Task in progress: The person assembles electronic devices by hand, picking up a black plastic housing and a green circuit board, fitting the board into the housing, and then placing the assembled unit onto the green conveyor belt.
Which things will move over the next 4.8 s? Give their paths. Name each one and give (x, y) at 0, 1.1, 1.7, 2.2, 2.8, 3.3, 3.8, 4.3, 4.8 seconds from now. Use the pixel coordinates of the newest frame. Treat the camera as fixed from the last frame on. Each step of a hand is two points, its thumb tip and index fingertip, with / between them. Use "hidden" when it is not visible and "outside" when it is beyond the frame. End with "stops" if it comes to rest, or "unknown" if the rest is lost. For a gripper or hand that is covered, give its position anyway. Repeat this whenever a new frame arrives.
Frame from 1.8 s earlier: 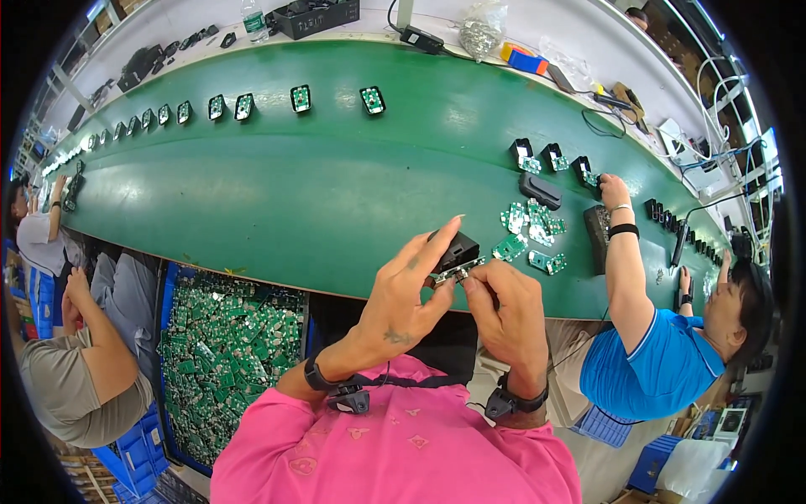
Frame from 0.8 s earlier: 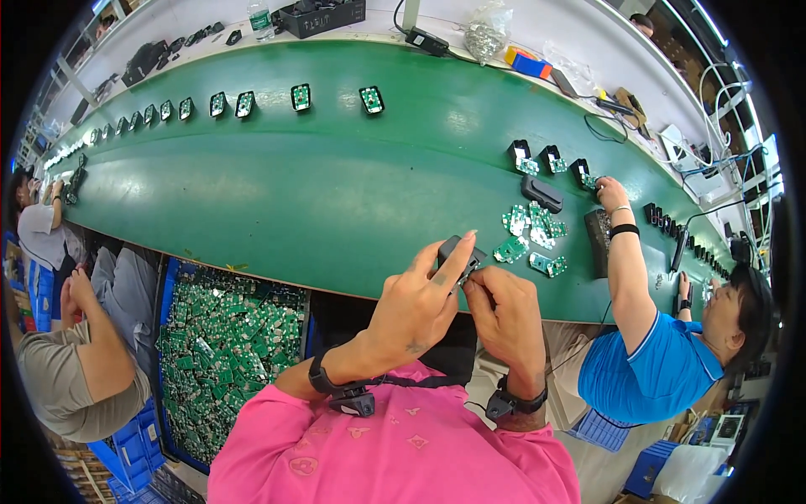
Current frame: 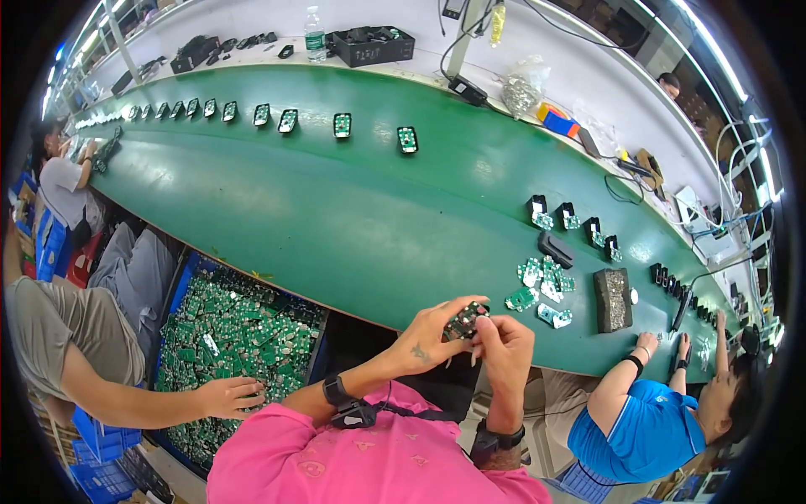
black plastic housing: (463, 320) (482, 324) (481, 316) (479, 310) (451, 156) (445, 153) stops
green circuit board: (466, 323) (480, 328) (479, 321) (479, 307) (451, 156) (445, 153) stops
black plastic housing: (536, 207) (536, 207) (536, 207) (536, 207) (536, 207) (536, 207) (533, 197) (545, 266) (523, 283)
green circuit board: (543, 220) (543, 220) (543, 220) (543, 220) (543, 220) (543, 220) (539, 211) (538, 281) (518, 292)
left hand: (474, 341)/(484, 298) (453, 325)/(476, 292) (461, 310)/(467, 290) (457, 304)/(464, 285) (438, 159)/(437, 147) (428, 147)/(423, 132) (516, 220)/(513, 183) (497, 289)/(510, 248) (479, 304)/(493, 268)
right hand: (480, 321)/(475, 324) (481, 316)/(483, 322) (477, 308)/(485, 317) (474, 307)/(478, 284) (446, 292)/(459, 280) (448, 290)/(452, 287) (449, 291)/(451, 287) (505, 279)/(505, 269) (488, 302)/(486, 295)

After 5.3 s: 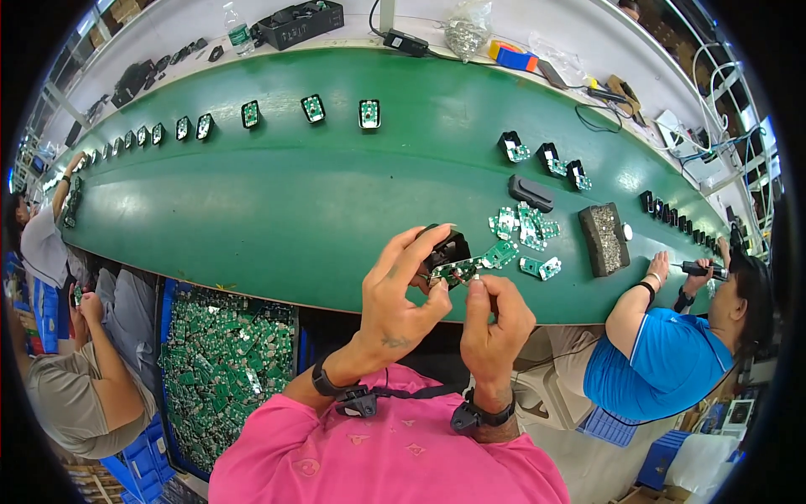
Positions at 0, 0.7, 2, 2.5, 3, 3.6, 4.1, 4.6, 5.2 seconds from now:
black plastic housing: (447, 251) (457, 262) (466, 273) (456, 290) (453, 284) (458, 259) (447, 245) (444, 188) (422, 150)
green circuit board: (456, 270) (459, 292) (471, 294) (477, 299) (454, 297) (457, 264) (447, 242) (444, 186) (422, 148)
left hand: (434, 286)/(440, 229) (430, 304)/(463, 255) (461, 310)/(451, 242) (453, 309)/(454, 252) (436, 291)/(442, 242) (437, 265)/(438, 234) (433, 253)/(436, 227) (434, 188)/(442, 185) (412, 146)/(419, 143)
right hand: (476, 282)/(473, 284) (467, 306)/(472, 308) (479, 287)/(480, 293) (478, 287)/(471, 301) (459, 288)/(463, 298) (459, 266)/(465, 269) (453, 248)/(449, 231) (449, 188)/(441, 184) (421, 253)/(424, 246)

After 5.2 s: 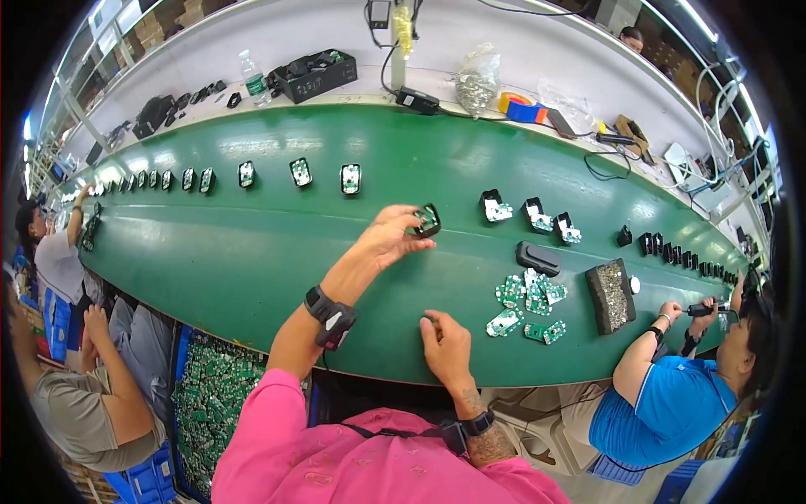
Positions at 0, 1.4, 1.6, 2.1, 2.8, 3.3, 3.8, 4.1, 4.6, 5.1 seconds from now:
black plastic housing: (426, 222) (386, 197) stops
green circuit board: (426, 220) (386, 197) stops
black plastic housing: (491, 202) (459, 292) (453, 303) (455, 325) (446, 319) (455, 329) (458, 331) (459, 331) (457, 328) (465, 337)
green circuit board: (500, 212) (454, 308) (450, 316) (441, 345) (451, 335) (456, 344) (459, 345) (460, 345) (465, 339) (486, 333)
left hand: (417, 215)/(425, 210) (457, 325)/(458, 277) (446, 328)/(453, 289) (439, 349)/(453, 305) (440, 348)/(439, 296) (442, 351)/(444, 303) (444, 353)/(453, 305) (449, 354)/(456, 310) (450, 351)/(461, 309) (455, 355)/(477, 320)
right hand: (425, 321)/(428, 313) (464, 305)/(459, 294) (464, 316)/(465, 305) (451, 347)/(445, 335) (466, 343)/(469, 345) (468, 348)/(466, 353) (469, 350)/(470, 355) (463, 351)/(464, 353) (466, 344)/(466, 344) (474, 347)/(475, 355)

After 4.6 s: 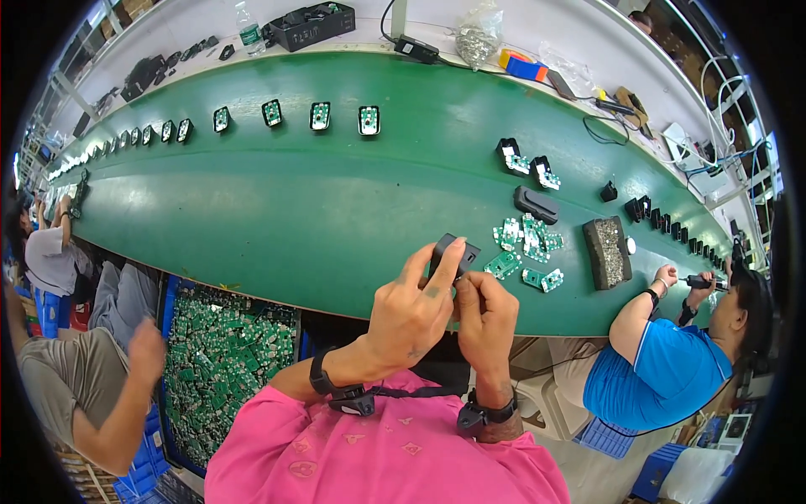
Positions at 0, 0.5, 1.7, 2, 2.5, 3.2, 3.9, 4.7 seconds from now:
black plastic housing: (455, 256) (462, 271) (472, 273) (464, 277) (473, 280) (466, 277) (453, 252) (382, 124)
green circuit board: (462, 275) (483, 273) (472, 288) (463, 294) (466, 303) (464, 284) (453, 248) (382, 124)
left hand: (444, 289)/(459, 238) (450, 296)/(476, 254) (455, 291)/(476, 241) (457, 308)/(466, 256) (460, 299)/(471, 255) (452, 292)/(465, 256) (445, 244)/(453, 226) (484, 174)/(470, 122)
right hand: (462, 282)/(462, 283) (470, 289)/(471, 297) (473, 290)/(470, 293) (470, 287)/(475, 293) (477, 293)/(473, 302) (468, 280)/(473, 292) (453, 251)/(461, 229) (427, 266)/(429, 264)

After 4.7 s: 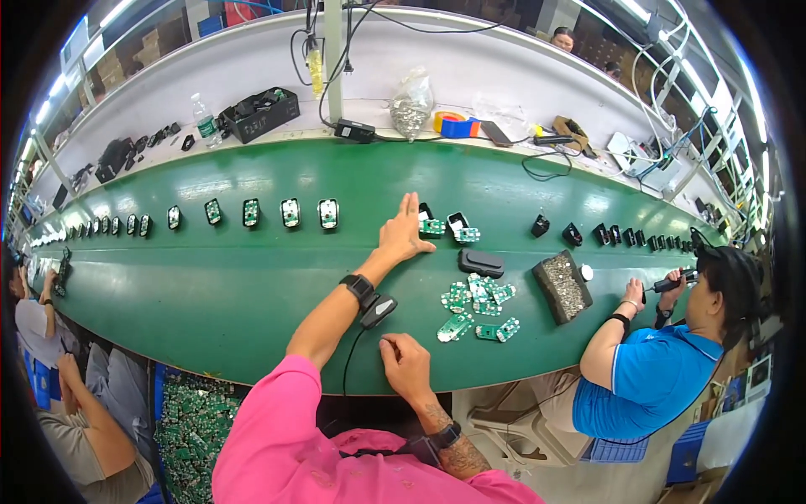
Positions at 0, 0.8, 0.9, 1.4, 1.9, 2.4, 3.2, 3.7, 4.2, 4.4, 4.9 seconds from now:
black plastic housing: (424, 215) (371, 330) (372, 330) (374, 337) (372, 341) (382, 352) (387, 353) (391, 353) (395, 338) (391, 340) (400, 341)
green circuit board: (432, 227) (377, 341) (378, 342) (378, 347) (381, 361) (382, 371) (389, 373) (393, 373) (402, 349) (405, 353) (398, 362)
left hand: (428, 245)/(409, 197) (376, 348)/(375, 316) (377, 349)/(376, 318) (381, 361)/(381, 324) (381, 374)/(390, 336) (381, 382)/(403, 344) (388, 386)/(404, 342) (388, 384)/(406, 344) (395, 358)/(400, 322) (397, 364)/(393, 324) (398, 364)/(402, 328)
right hand: (384, 342)/(386, 339) (398, 339)/(399, 344) (402, 339)/(404, 341) (399, 359)/(397, 361) (410, 372)/(414, 375) (411, 386)/(414, 382) (418, 385)/(423, 386) (417, 384)/(421, 384) (416, 355)/(423, 356) (417, 352)/(420, 356) (413, 353)/(411, 362)

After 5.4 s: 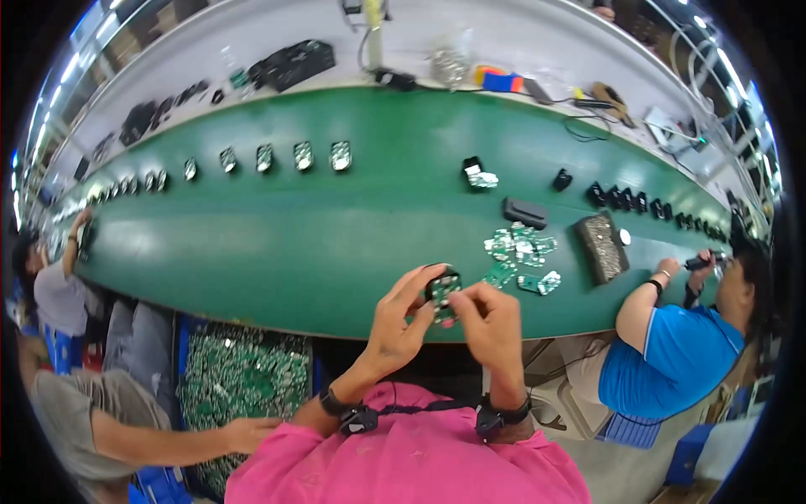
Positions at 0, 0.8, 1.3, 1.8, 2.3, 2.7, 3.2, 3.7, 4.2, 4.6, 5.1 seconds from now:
black plastic housing: (442, 286) (421, 294) (425, 312) (422, 316) (412, 281) (370, 172) (354, 156) stops
green circuit board: (445, 299) (425, 298) (424, 317) (421, 321) (410, 280) (370, 172) (354, 156) stops
black plastic housing: (472, 169) (472, 169) (472, 169) (472, 169) (472, 169) (472, 169) (472, 169) (453, 213) (432, 256) (408, 258) (400, 259)
green circuit board: (484, 180) (484, 180) (484, 180) (484, 180) (484, 180) (484, 180) (484, 180) (463, 231) (422, 266) (415, 272) (408, 274)
left hand: (423, 307)/(431, 268) (420, 295)/(423, 271) (422, 306)/(428, 280) (425, 304)/(430, 283) (415, 283)/(422, 265) (369, 173)/(371, 165) (453, 202)/(429, 157) (462, 253)/(454, 211) (438, 287)/(442, 254) (430, 293)/(429, 253) (428, 296)/(425, 252)
right hand: (450, 298)/(450, 305) (441, 295)/(448, 291) (441, 300)/(446, 294) (445, 303)/(443, 294) (430, 279)/(430, 259) (417, 264)/(429, 248) (442, 265)/(446, 256) (476, 255)/(472, 249) (443, 283)/(443, 273) (454, 290)/(454, 292) (452, 296)/(450, 295)

